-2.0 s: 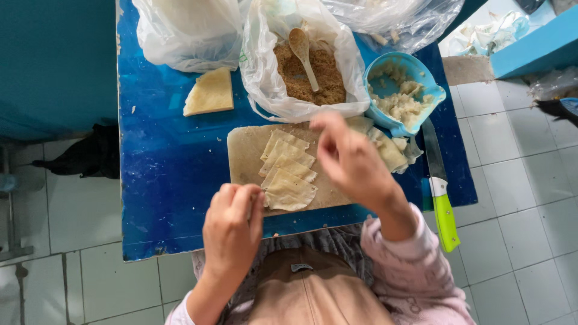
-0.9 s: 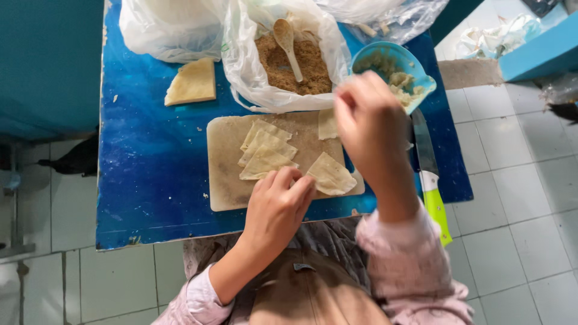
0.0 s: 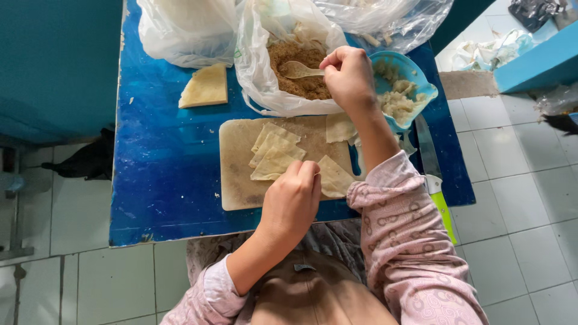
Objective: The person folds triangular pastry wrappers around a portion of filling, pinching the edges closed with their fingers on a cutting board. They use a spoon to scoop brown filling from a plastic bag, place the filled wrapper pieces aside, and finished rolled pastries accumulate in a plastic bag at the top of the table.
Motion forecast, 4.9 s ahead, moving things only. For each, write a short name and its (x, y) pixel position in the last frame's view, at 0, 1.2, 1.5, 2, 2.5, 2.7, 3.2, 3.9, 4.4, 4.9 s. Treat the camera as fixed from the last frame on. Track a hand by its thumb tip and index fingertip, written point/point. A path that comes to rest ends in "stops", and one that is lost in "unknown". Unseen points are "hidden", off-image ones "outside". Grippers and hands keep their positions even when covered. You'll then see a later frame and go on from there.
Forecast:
translucent plastic spoon: (303, 70) (318, 74) (338, 149) (340, 189) (339, 125) (299, 68) stops
triangular pastry wrapper: (333, 178) (320, 180) (321, 181) (323, 180) (326, 182) (325, 183) (321, 186) (318, 185) (315, 184) (316, 178)
left hand: (318, 178)/(313, 176) (302, 184)/(298, 167) (302, 185)/(298, 168) (305, 187)/(302, 167) (309, 187)/(309, 166) (310, 191)/(310, 173) (315, 195)/(311, 192) (305, 212)/(316, 191) (309, 217)/(314, 190) (310, 193)/(307, 188)
right hand: (329, 63)/(322, 64) (349, 72)/(343, 73) (376, 154)/(369, 151) (372, 208)/(368, 199) (362, 161)/(360, 140) (339, 108)/(339, 80) (341, 192)/(346, 187) (338, 205)/(329, 193) (328, 202)/(327, 195) (323, 192)/(325, 187)

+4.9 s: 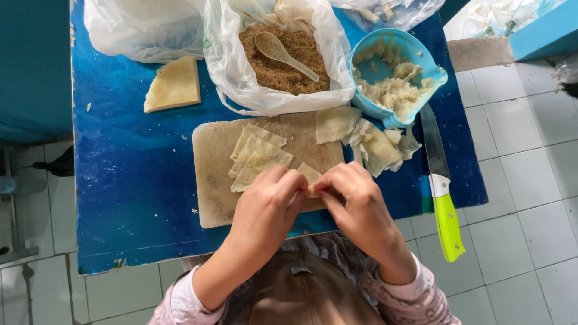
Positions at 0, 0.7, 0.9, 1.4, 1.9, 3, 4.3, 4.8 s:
triangular pastry wrapper: (256, 172) (256, 172) (256, 172) (256, 172) (256, 172) (256, 172) (256, 172) (277, 181)
left hand: (304, 193)/(301, 189) (304, 185)/(295, 185) (301, 190)/(297, 184) (296, 207)/(303, 185) (299, 194)/(300, 177) (257, 192)/(235, 158) (267, 191)/(263, 166) (250, 182)/(254, 155)
right hand: (319, 192)/(320, 187) (319, 186)/(321, 179) (317, 192)/(316, 185) (318, 200)/(316, 186) (313, 191)/(312, 182) (317, 192)/(317, 163) outside (319, 194)/(313, 184)

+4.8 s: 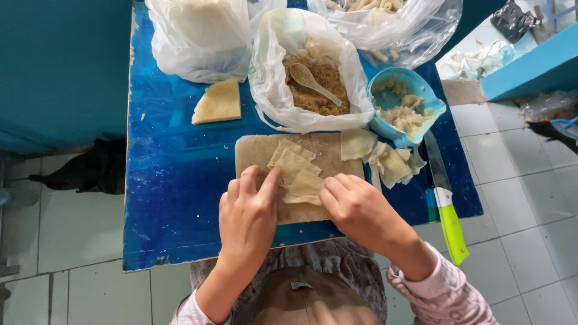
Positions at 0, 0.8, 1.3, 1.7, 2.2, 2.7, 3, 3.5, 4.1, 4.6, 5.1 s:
translucent plastic spoon: (312, 83) (304, 88) (310, 89) (309, 93) (335, 127) (331, 193) (330, 202) (312, 63) (311, 83) stops
triangular pastry wrapper: (305, 189) (337, 194) (339, 195) (323, 193) (318, 193) (320, 193) (321, 191) (327, 192) (322, 193) (316, 191) (315, 190)
left hand: (269, 193)/(275, 168) (312, 202)/(307, 200) (316, 208)/(312, 205) (299, 203)/(297, 189) (296, 211)/(291, 188) (295, 204)/(290, 182) (300, 202)/(291, 180) (309, 204)/(304, 180) (311, 213)/(309, 209) (310, 216)/(307, 195) (305, 224)/(310, 207)
right hand: (333, 206)/(328, 196) (322, 100)/(327, 95) (334, 84)/(328, 84) (332, 82)/(326, 84) (370, 122)/(364, 122) (367, 198)/(364, 194) (362, 231)/(353, 216) (331, 96)/(329, 69) (336, 206)/(340, 198) (323, 204)/(324, 203) (329, 212)/(322, 204)

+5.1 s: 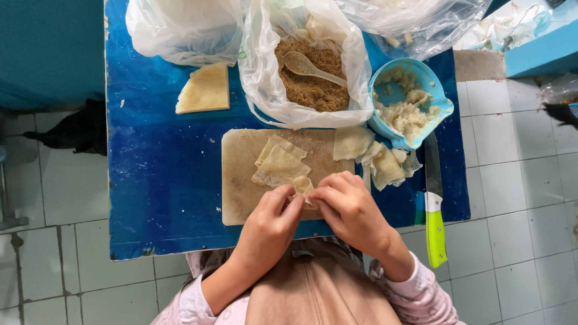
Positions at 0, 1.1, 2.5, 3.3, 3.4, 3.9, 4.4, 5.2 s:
triangular pastry wrapper: (303, 190) (308, 191) (306, 193) (305, 190) (305, 191) (310, 192) (308, 189) (311, 205)
left hand: (294, 212)/(300, 196) (306, 206)/(300, 201) (296, 210)/(298, 203) (293, 205)/(294, 199) (291, 210)/(296, 200) (297, 214)/(304, 197) (295, 210)/(304, 192) (294, 226)/(305, 207)
right hand: (319, 202)/(313, 195) (313, 204)/(315, 199) (311, 206)/(312, 202) (307, 198)/(315, 201) (308, 196)/(315, 198) (317, 211)/(317, 202) (316, 200)/(317, 190) (316, 218)/(316, 207)

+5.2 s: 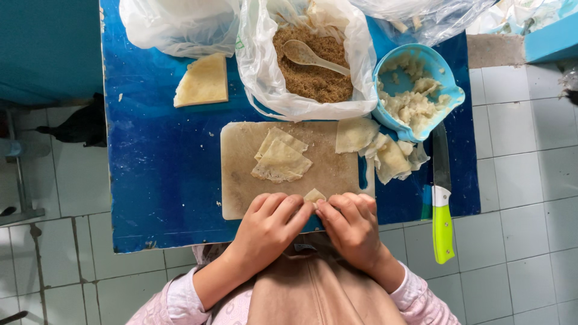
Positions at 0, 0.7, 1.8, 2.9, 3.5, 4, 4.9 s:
translucent plastic spoon: (312, 58) (312, 58) (312, 58) (312, 58) (313, 59) (312, 61) (337, 115)
triangular pastry wrapper: (314, 199) (315, 196) (315, 143) hidden hidden hidden hidden
triangular pastry wrapper: (281, 162) (281, 162) (281, 162) (310, 175) (322, 176) (310, 183) (304, 184)
left hand: (297, 220)/(309, 200) (297, 215)/(308, 194) (260, 169)/(252, 135) (248, 171)/(252, 145) (305, 185)/(299, 180) (296, 189)/(294, 160) (285, 190)/(280, 165)
right hand: (320, 211)/(320, 200) (319, 205)/(319, 193) (326, 152)/(329, 147) (341, 195)/(330, 186) (339, 72)/(343, 68) (335, 73)/(340, 71) (375, 114)/(369, 113)

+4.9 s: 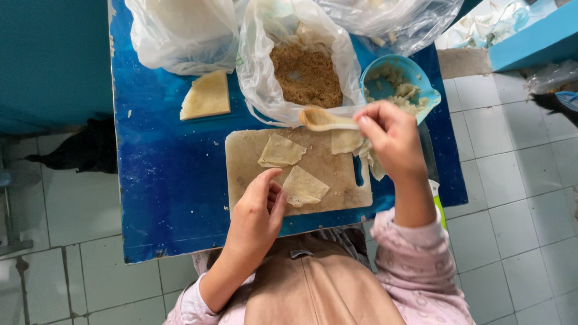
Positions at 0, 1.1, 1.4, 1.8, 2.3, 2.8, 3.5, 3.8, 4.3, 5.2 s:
translucent plastic spoon: (329, 122) (329, 151) (302, 60) stops
left hand: (285, 195)/(279, 172) (293, 194)/(291, 166) (299, 196)/(296, 170) (300, 201)/(298, 198) (300, 204)/(304, 185) (295, 202)/(293, 195) (294, 218)/(296, 197) (297, 200)/(293, 194) (287, 207)/(293, 193) (285, 210)/(289, 195)
right hand: (362, 120)/(357, 119) (356, 175)/(357, 169) (337, 117)/(337, 105) (326, 195)/(332, 191) (313, 203)/(315, 192) (310, 201)/(313, 196) (315, 200)/(317, 196) (311, 201)/(313, 195) (309, 199)/(310, 193) (303, 206)/(302, 198)

